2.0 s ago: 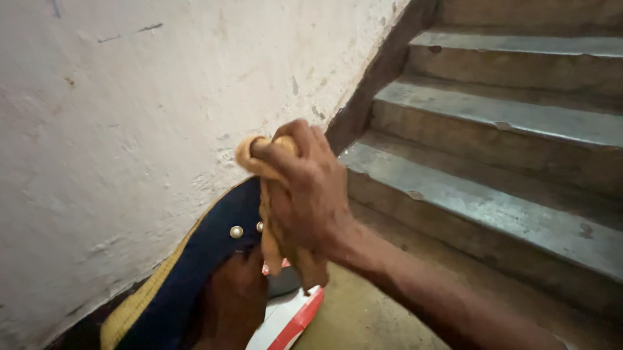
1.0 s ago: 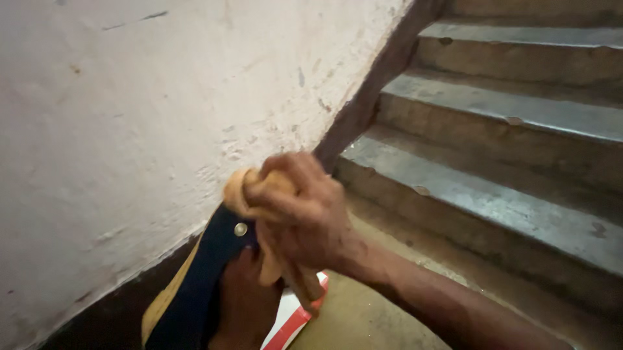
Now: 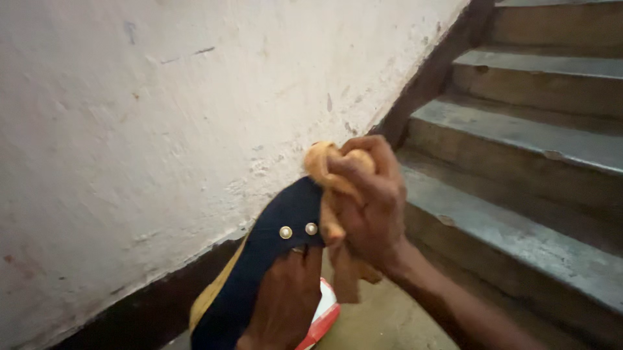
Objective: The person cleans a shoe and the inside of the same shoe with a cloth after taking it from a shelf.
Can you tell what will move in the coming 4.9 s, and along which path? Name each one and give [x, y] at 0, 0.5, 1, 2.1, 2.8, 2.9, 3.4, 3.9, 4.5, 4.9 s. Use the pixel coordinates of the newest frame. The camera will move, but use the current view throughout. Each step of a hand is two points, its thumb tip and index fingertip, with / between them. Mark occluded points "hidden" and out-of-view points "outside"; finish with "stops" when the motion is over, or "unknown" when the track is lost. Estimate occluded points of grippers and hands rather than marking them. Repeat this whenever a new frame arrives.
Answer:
navy flat shoe with pearls: [248, 264] [266, 263] [267, 240] [265, 270] [263, 255] [261, 256] [322, 281] [334, 291] [317, 269] [323, 263]
orange cloth: [337, 199] [350, 209] [292, 213] [306, 320] [314, 298] [330, 311] [380, 320] [371, 289] [339, 305] [336, 238]
left hand: [309, 272]/[314, 242] [312, 280]/[314, 256] [267, 253]/[277, 214] [180, 258]/[248, 220] [217, 260]/[267, 230] [214, 255]/[252, 218] [297, 261]/[316, 243] [356, 304]/[355, 287] [329, 279]/[333, 266] [286, 203]/[310, 183]
right hand: [337, 182]/[329, 159] [339, 183]/[333, 165] [291, 208]/[282, 184] [315, 310]/[309, 302] [312, 320]/[309, 297] [322, 331]/[325, 313] [376, 290]/[363, 275] [376, 287]/[357, 275] [344, 305]/[346, 292] [330, 234]/[337, 226]

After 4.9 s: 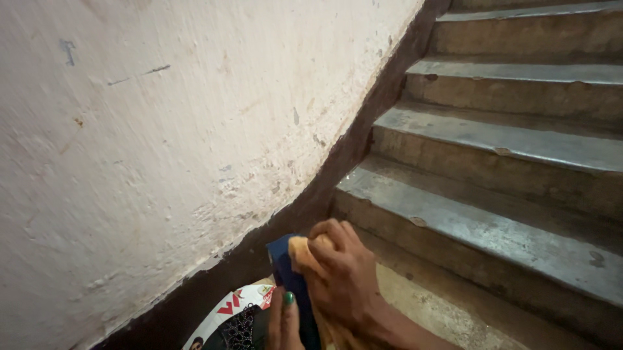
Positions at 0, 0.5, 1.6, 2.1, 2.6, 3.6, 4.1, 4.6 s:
navy flat shoe with pearls: [297, 292] [296, 296] [271, 231] [250, 250] [221, 187] [226, 205] [222, 201] [232, 206]
orange cloth: [307, 264] [293, 332] [308, 229] [295, 231] [253, 262] [294, 292] [226, 203] [271, 217]
left hand: [251, 235]/[275, 209] [234, 229]/[265, 203] [211, 206]/[264, 167] [173, 179]/[257, 173] [123, 176]/[223, 173] [104, 175]/[229, 142] [124, 177]/[234, 147] [145, 175]/[246, 143]
right hand: [300, 262]/[306, 252] [274, 339]/[284, 329] [284, 159]/[282, 148] [230, 184]/[227, 173] [218, 239]/[203, 219] [270, 266]/[235, 253] [233, 218]/[203, 185] [264, 157]/[246, 121]

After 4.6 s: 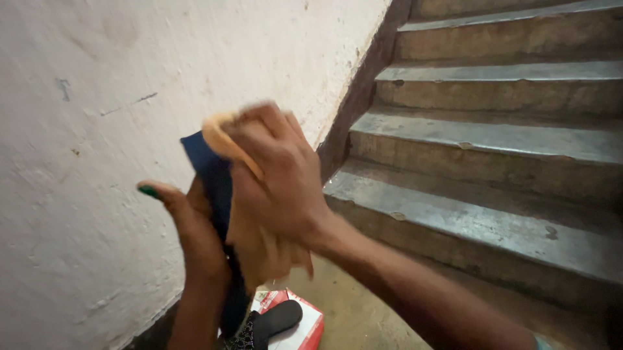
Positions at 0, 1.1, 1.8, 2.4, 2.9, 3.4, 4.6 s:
navy flat shoe with pearls: [220, 209] [238, 206] [211, 218] [191, 197] [228, 235] [215, 224] [206, 225]
orange cloth: [255, 214] [287, 255] [248, 222] [218, 221] [237, 194] [229, 197] [229, 234]
left hand: [139, 186]/[229, 152] [220, 177]/[229, 162] [195, 161]/[223, 155] [164, 156]/[197, 158] [200, 155]/[220, 143] [167, 149]/[205, 147] [156, 141]/[213, 146]
right hand: [245, 161]/[226, 131] [276, 187]/[265, 173] [219, 174]/[218, 143] [211, 246]/[197, 208] [202, 128]/[195, 125] [202, 188]/[199, 176] [204, 197]/[193, 185]

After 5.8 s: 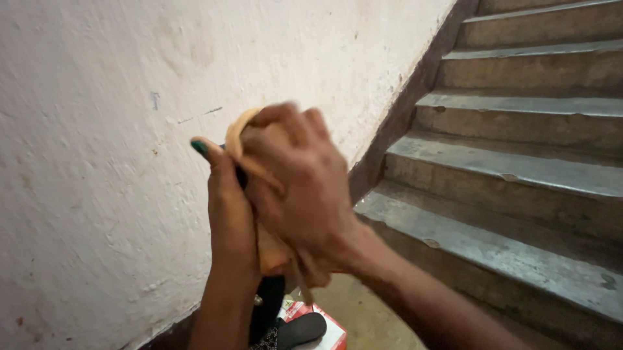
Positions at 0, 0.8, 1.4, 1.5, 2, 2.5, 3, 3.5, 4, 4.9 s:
navy flat shoe with pearls: [258, 233] [251, 216] [227, 201] [227, 201] [254, 192] [276, 189] [248, 197] [266, 189] [227, 181] [240, 183]
orange cloth: [273, 219] [309, 254] [338, 264] [332, 264] [296, 261] [310, 243] [272, 275] [294, 249] [252, 276] [248, 283]
left hand: [199, 147]/[265, 144] [235, 155]/[241, 147] [287, 226]/[302, 202] [288, 226]/[300, 203] [259, 172]/[262, 186] [265, 174]/[291, 181] [219, 171]/[230, 205] [249, 178]/[263, 202] [200, 161]/[208, 197] [209, 167]/[219, 201]
right hand: [252, 153]/[244, 140] [315, 201]/[309, 189] [303, 196]/[287, 184] [300, 202]/[286, 187] [273, 243]/[285, 213] [282, 174]/[279, 162] [272, 289]/[254, 277] [273, 189]/[272, 177] [245, 267]/[228, 267] [248, 281]/[238, 272]

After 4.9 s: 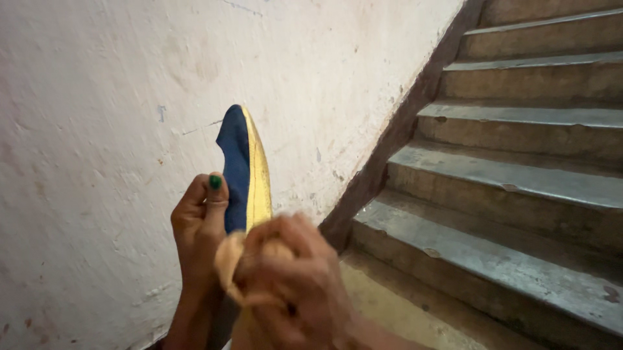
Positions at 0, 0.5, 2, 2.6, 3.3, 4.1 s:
navy flat shoe with pearls: [245, 190] [277, 188] [257, 218] [263, 214] [260, 218] [237, 215]
orange cloth: [251, 287] [316, 270] [279, 262] [285, 214] [286, 208] [292, 283]
left hand: [217, 174]/[225, 207] [253, 190]/[263, 209] [236, 182]/[275, 196] [247, 178]/[282, 182] [240, 178]/[278, 180] [209, 172]/[241, 167]
right hand: [251, 285]/[242, 276] [315, 185]/[306, 179] [269, 247]/[261, 216] [273, 139]/[264, 117] [284, 123]/[268, 110] [282, 241]/[263, 240]

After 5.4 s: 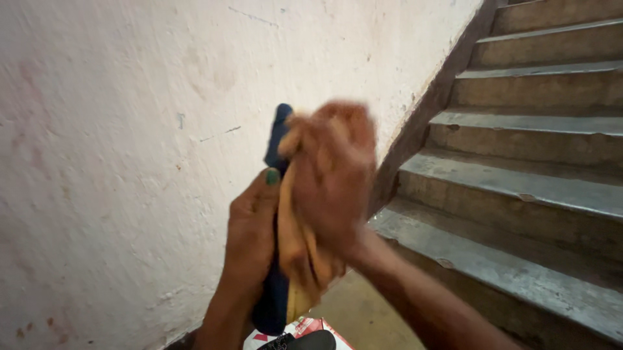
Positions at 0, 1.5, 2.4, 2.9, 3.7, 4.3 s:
navy flat shoe with pearls: [277, 219] [273, 212] [246, 198] [236, 213] [249, 203] [270, 182]
orange cloth: [302, 224] [290, 266] [279, 286] [264, 258] [336, 271] [324, 257]
left hand: [272, 180]/[301, 179] [226, 186]/[294, 183] [166, 187]/[244, 161] [169, 195]/[244, 164] [264, 193]/[247, 159] [308, 195]/[305, 190]
right hand: [301, 139]/[289, 131] [275, 203]/[264, 183] [263, 247]/[237, 236] [252, 213]/[220, 188] [335, 226]/[318, 207] [323, 187]/[309, 157]

